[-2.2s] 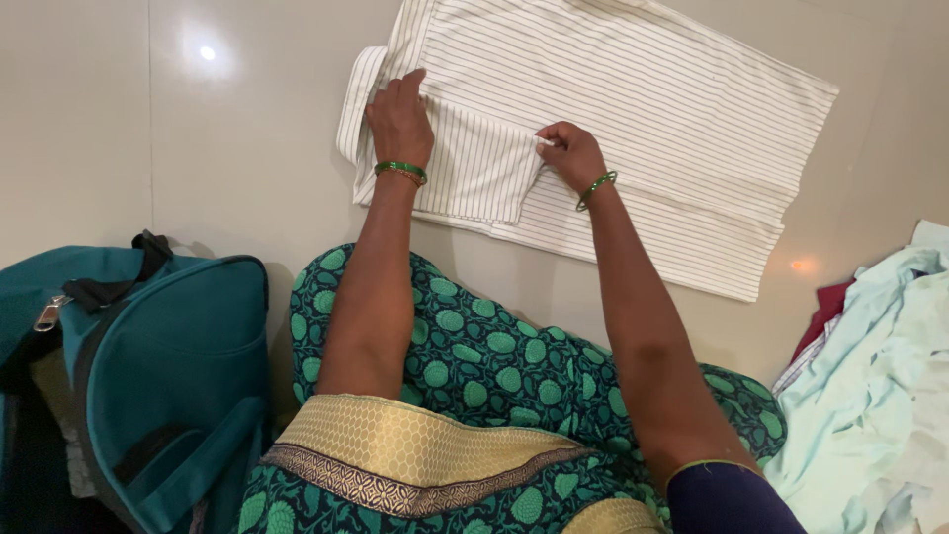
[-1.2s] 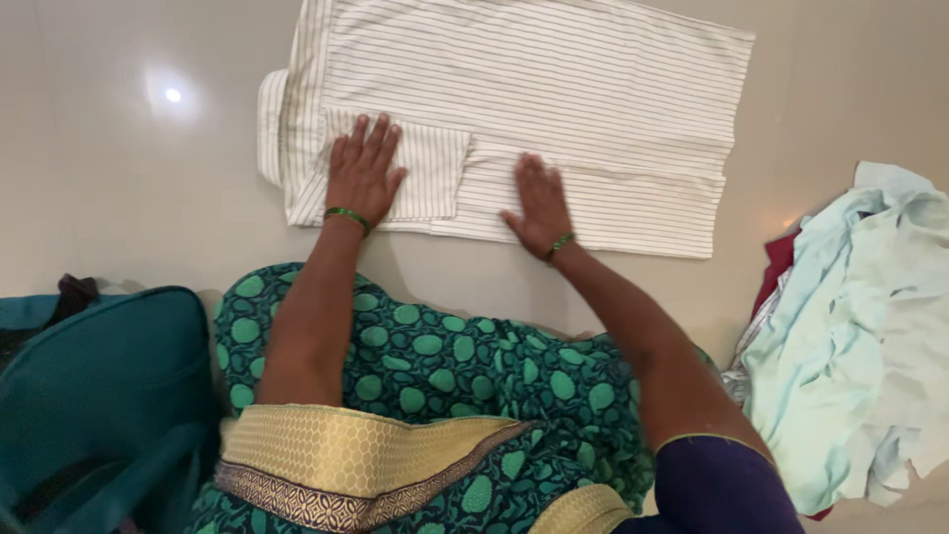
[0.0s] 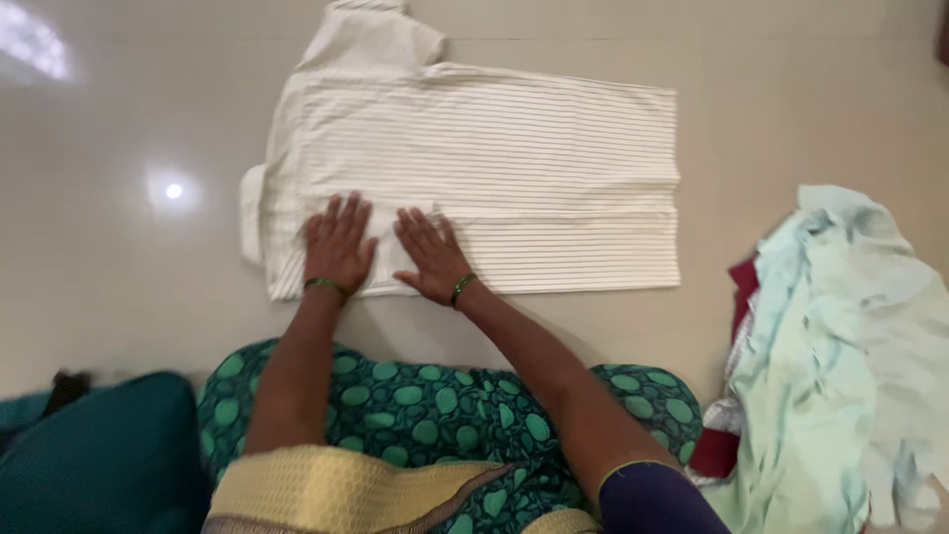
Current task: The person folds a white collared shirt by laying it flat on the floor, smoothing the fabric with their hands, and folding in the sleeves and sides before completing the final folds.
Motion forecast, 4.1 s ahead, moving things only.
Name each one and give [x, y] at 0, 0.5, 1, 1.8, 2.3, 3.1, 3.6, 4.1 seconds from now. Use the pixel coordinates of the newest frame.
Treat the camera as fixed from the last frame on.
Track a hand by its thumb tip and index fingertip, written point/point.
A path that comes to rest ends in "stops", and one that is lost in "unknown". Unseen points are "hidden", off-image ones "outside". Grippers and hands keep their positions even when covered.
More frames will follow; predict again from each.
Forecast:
left hand: [372, 241]/[363, 204] [350, 243]/[333, 208] [398, 255]/[388, 218] [394, 145]/[374, 104] [377, 117]/[351, 77] [375, 88]/[355, 50] outside outside
right hand: [395, 275]/[397, 222] [414, 277]/[421, 229] [414, 274]/[424, 226] [437, 167]/[441, 120] [680, 105]/[715, 89] [679, 100]/[714, 76] [671, 72]/[681, 40] [671, 77]/[671, 31]

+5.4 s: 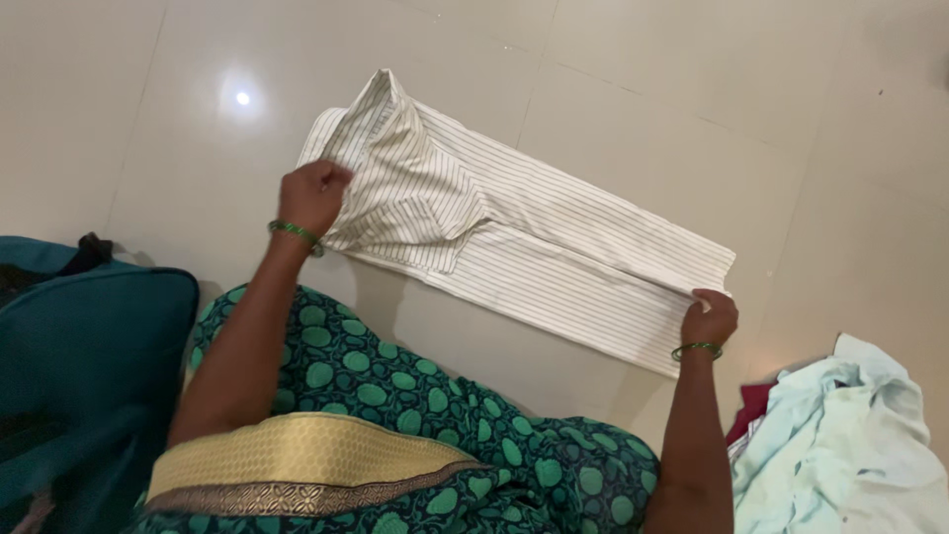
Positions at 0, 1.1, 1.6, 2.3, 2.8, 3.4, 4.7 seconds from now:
white striped collared shirt: [512, 230] [527, 261] [526, 269] [517, 273] [498, 268] [489, 260] [482, 249]
left hand: [342, 178]/[345, 175] [370, 207]/[384, 189] [378, 243]/[374, 182] [340, 175]/[337, 164] [379, 119]/[357, 134] [338, 108]/[333, 120] [381, 161]/[355, 112]
right hand: [698, 301]/[693, 291] [739, 319]/[740, 312] [716, 334]/[718, 323] [710, 332]/[708, 319] [717, 278]/[726, 288] [732, 291]/[739, 284] [646, 282]/[694, 271]

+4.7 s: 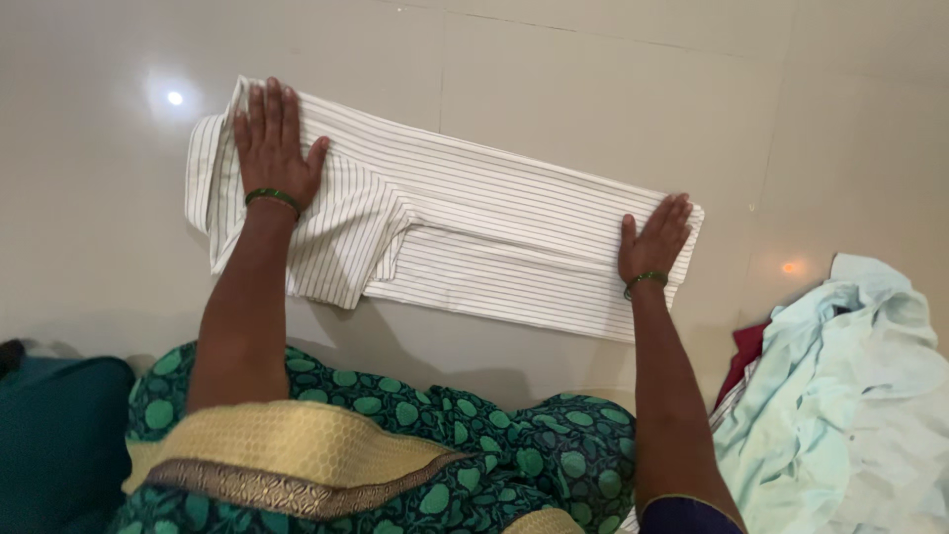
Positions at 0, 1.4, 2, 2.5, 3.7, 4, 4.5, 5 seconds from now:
left hand: [324, 136]/[284, 87] [320, 137]/[288, 86] [315, 135]/[284, 81] [299, 125]/[265, 72] [312, 129]/[281, 77] [322, 129]/[291, 81] [348, 130]/[311, 86] [308, 120]/[269, 73]
right hand: [625, 217]/[672, 196] [634, 209]/[679, 191] [357, 172]/[385, 120] [587, 177]/[633, 149] [631, 195]/[678, 184] stops

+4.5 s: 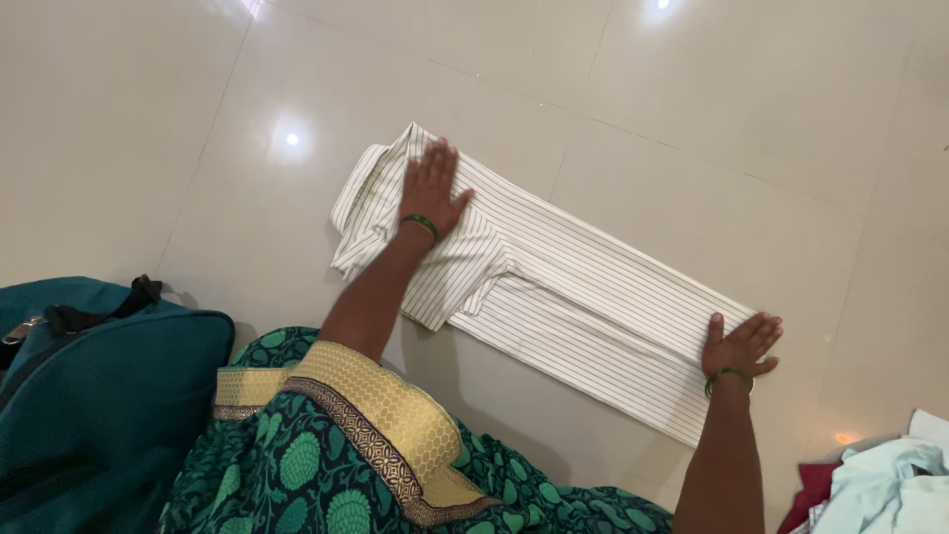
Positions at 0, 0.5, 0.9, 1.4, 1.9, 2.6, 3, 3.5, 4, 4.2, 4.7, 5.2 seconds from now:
white striped collared shirt: [541, 279] [541, 279] [541, 279] [541, 279] [541, 279] [541, 279] [536, 276] [529, 278] [520, 276] [519, 275] [523, 266] [526, 264]
left hand: [473, 190]/[453, 148] [443, 174]/[424, 130] [445, 174]/[429, 131] [447, 174]/[431, 129] [440, 166]/[424, 121] [432, 174]/[417, 133] [394, 203]/[375, 172] [377, 259]/[367, 238] [366, 246]/[355, 243] [359, 263]/[356, 234] [413, 163]/[415, 155] [415, 206]/[411, 177]
right hand: [716, 315]/[768, 315] [718, 314]/[768, 314] [633, 243]/[682, 236] [475, 206]/[513, 175] [661, 273]/[714, 261] [710, 308]/[758, 305] [572, 291]/[598, 262] [443, 330]/[425, 305] [441, 314]/[430, 303] [448, 316]/[438, 301] [524, 227]/[510, 220] [514, 237]/[541, 219]

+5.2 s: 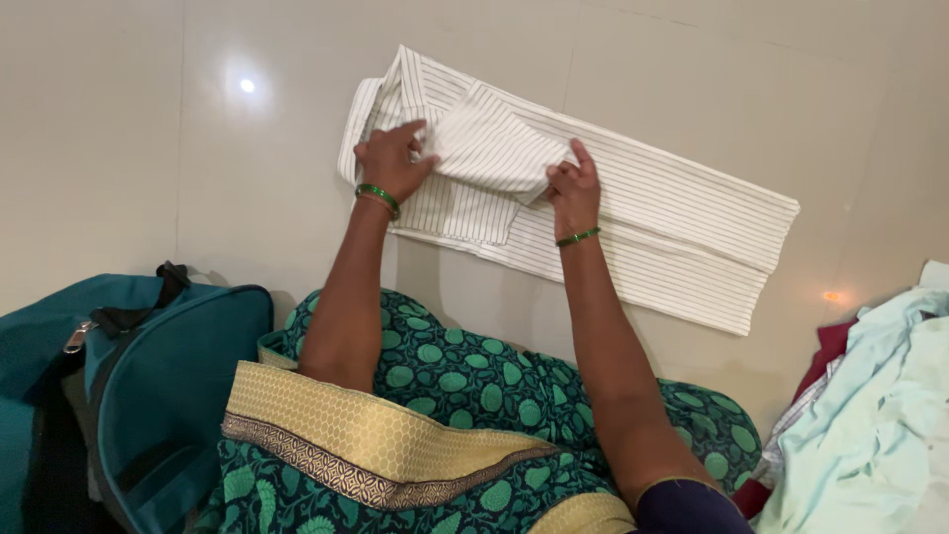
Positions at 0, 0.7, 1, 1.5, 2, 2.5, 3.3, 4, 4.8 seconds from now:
left hand: [434, 161]/[422, 127] [415, 171]/[417, 137] [414, 164]/[416, 135] [419, 132]/[425, 112] [497, 156]/[490, 109] [496, 153]/[484, 106] [473, 94]/[445, 40] [490, 110]/[454, 59] [557, 233]/[573, 205]
right hand: [549, 171]/[573, 143] [543, 201]/[576, 171] [542, 201]/[577, 170] [559, 172]/[569, 152] [542, 180]/[588, 141] [757, 227]/[807, 230] [626, 156]/[664, 111] [800, 205]/[848, 200] [761, 238]/[775, 256]

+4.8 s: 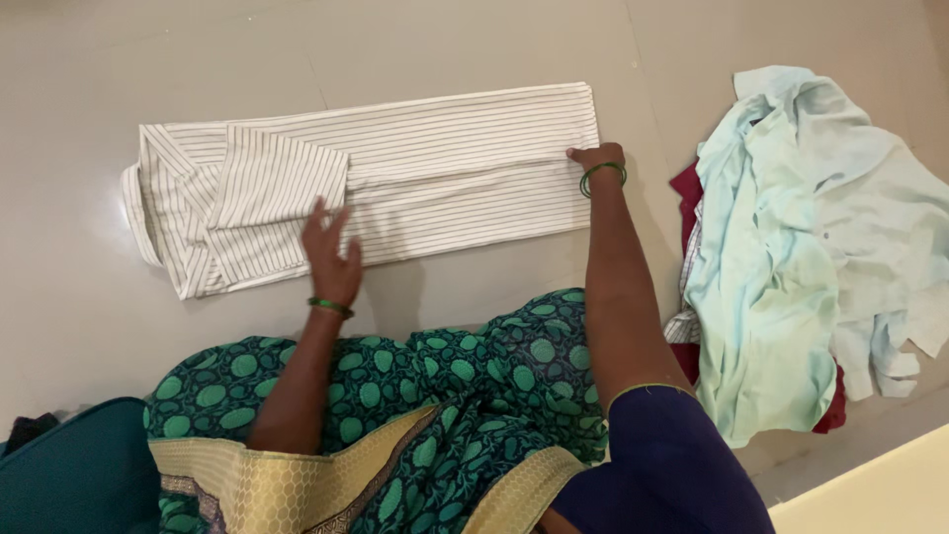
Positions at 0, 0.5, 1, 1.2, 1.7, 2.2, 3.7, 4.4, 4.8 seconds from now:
white striped collared shirt: [371, 184] [364, 185] [365, 185] [364, 184] [348, 198] [309, 203] [309, 208] [306, 194] [306, 194]
left hand: [353, 240]/[348, 208] [434, 212]/[433, 192] [455, 213]/[448, 186] [449, 187]/[448, 168] [410, 159]/[439, 151] [381, 177]/[385, 167] [382, 235]/[358, 179] [412, 167]/[398, 131] [392, 173]/[368, 133]
right hand: [567, 152]/[591, 161] [561, 154]/[584, 154] [562, 155]/[573, 148] [561, 153]/[568, 137] [543, 142]/[555, 106] [470, 193]/[485, 159] [498, 200]/[482, 191] [439, 154]/[452, 115] [429, 149]/[448, 109]

